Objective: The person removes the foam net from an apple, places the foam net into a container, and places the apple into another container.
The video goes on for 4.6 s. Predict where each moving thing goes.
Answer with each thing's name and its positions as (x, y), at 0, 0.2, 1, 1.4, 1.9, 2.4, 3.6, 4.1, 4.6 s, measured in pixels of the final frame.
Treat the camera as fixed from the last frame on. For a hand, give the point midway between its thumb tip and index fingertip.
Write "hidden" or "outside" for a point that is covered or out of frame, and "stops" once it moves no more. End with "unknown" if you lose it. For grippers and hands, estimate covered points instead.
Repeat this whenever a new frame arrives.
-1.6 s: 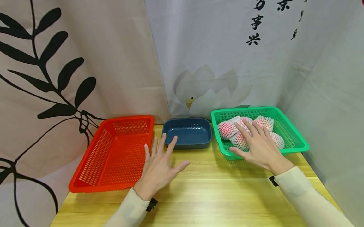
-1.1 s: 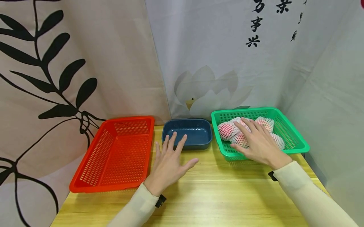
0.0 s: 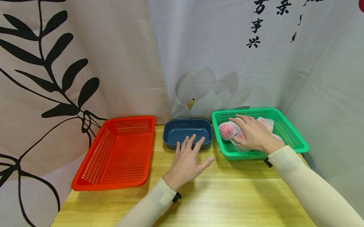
left hand: (205, 147) (207, 148) (217, 145) (219, 142) (221, 140) (222, 141) unknown
right hand: (226, 128) (226, 127) (221, 128) (219, 130) (219, 131) (219, 132) (219, 131) (217, 131) (218, 128)

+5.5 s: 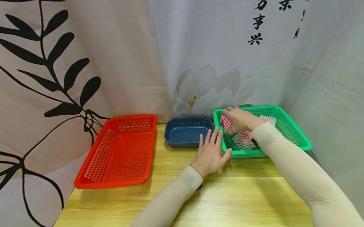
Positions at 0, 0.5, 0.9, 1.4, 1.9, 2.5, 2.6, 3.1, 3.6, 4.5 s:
red apple: (228, 123) (231, 124) (232, 126) (234, 129) (237, 132) (236, 133) (236, 134) (233, 134) (231, 137) (223, 142)
white foam net: (228, 123) (231, 124) (232, 126) (235, 129) (237, 132) (237, 133) (236, 134) (234, 134) (232, 137) (224, 142)
right hand: (221, 124) (223, 127) (225, 129) (227, 131) (229, 133) (229, 134) (229, 135) (225, 136) (223, 137) (218, 142)

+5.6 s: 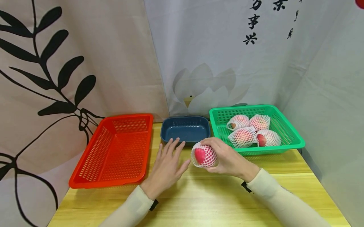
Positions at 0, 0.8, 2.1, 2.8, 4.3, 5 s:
red apple: (204, 156) (200, 163) (195, 164) (201, 169) (202, 166) (200, 166)
white foam net: (205, 156) (201, 163) (195, 164) (201, 169) stops
left hand: (184, 151) (180, 157) (180, 161) (185, 163) (188, 163) (191, 164)
right hand: (200, 156) (195, 164) (189, 166) (196, 169) (196, 165) (194, 166)

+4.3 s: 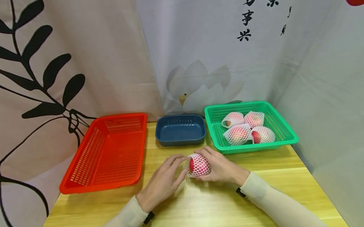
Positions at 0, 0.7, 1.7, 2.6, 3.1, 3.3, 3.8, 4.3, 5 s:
red apple: (198, 165) (197, 166) (191, 165) (191, 162) (187, 160) (186, 160) (185, 160) (184, 159) (180, 158)
left hand: (184, 163) (187, 164) (192, 163) (193, 164) (190, 162) (190, 161) (188, 161) (187, 160) (182, 157)
right hand: (192, 165) (190, 165) (188, 163) (189, 162) (193, 159) (193, 158) (193, 158) (194, 156) (194, 154)

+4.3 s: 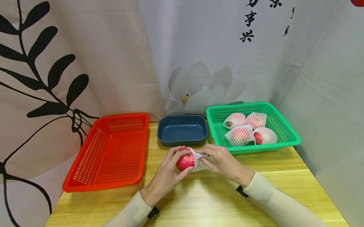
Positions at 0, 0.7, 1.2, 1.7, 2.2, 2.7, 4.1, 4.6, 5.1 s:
white foam net: (200, 160) (200, 160) (201, 150) (198, 140) (193, 131) (191, 126) (189, 132) stops
right hand: (195, 157) (196, 155) (197, 144) (194, 133) (190, 126) (186, 121) (185, 135) (186, 136) (187, 129)

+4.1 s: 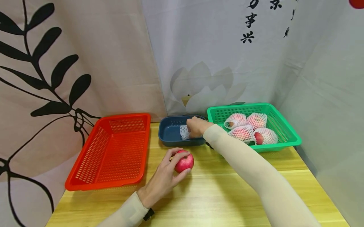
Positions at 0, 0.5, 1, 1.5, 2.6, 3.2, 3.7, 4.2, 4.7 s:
red apple: (184, 161) (184, 162) (183, 161) (179, 162) (163, 147) (145, 137) (131, 129) (125, 126) (123, 125)
left hand: (187, 163) (186, 163) (187, 162) (182, 161) (165, 144) (146, 133) (132, 126) (126, 122) (123, 122)
right hand: (186, 135) (187, 136) (188, 129) (189, 127) (206, 130) (216, 132) (220, 132) (222, 132) (227, 130)

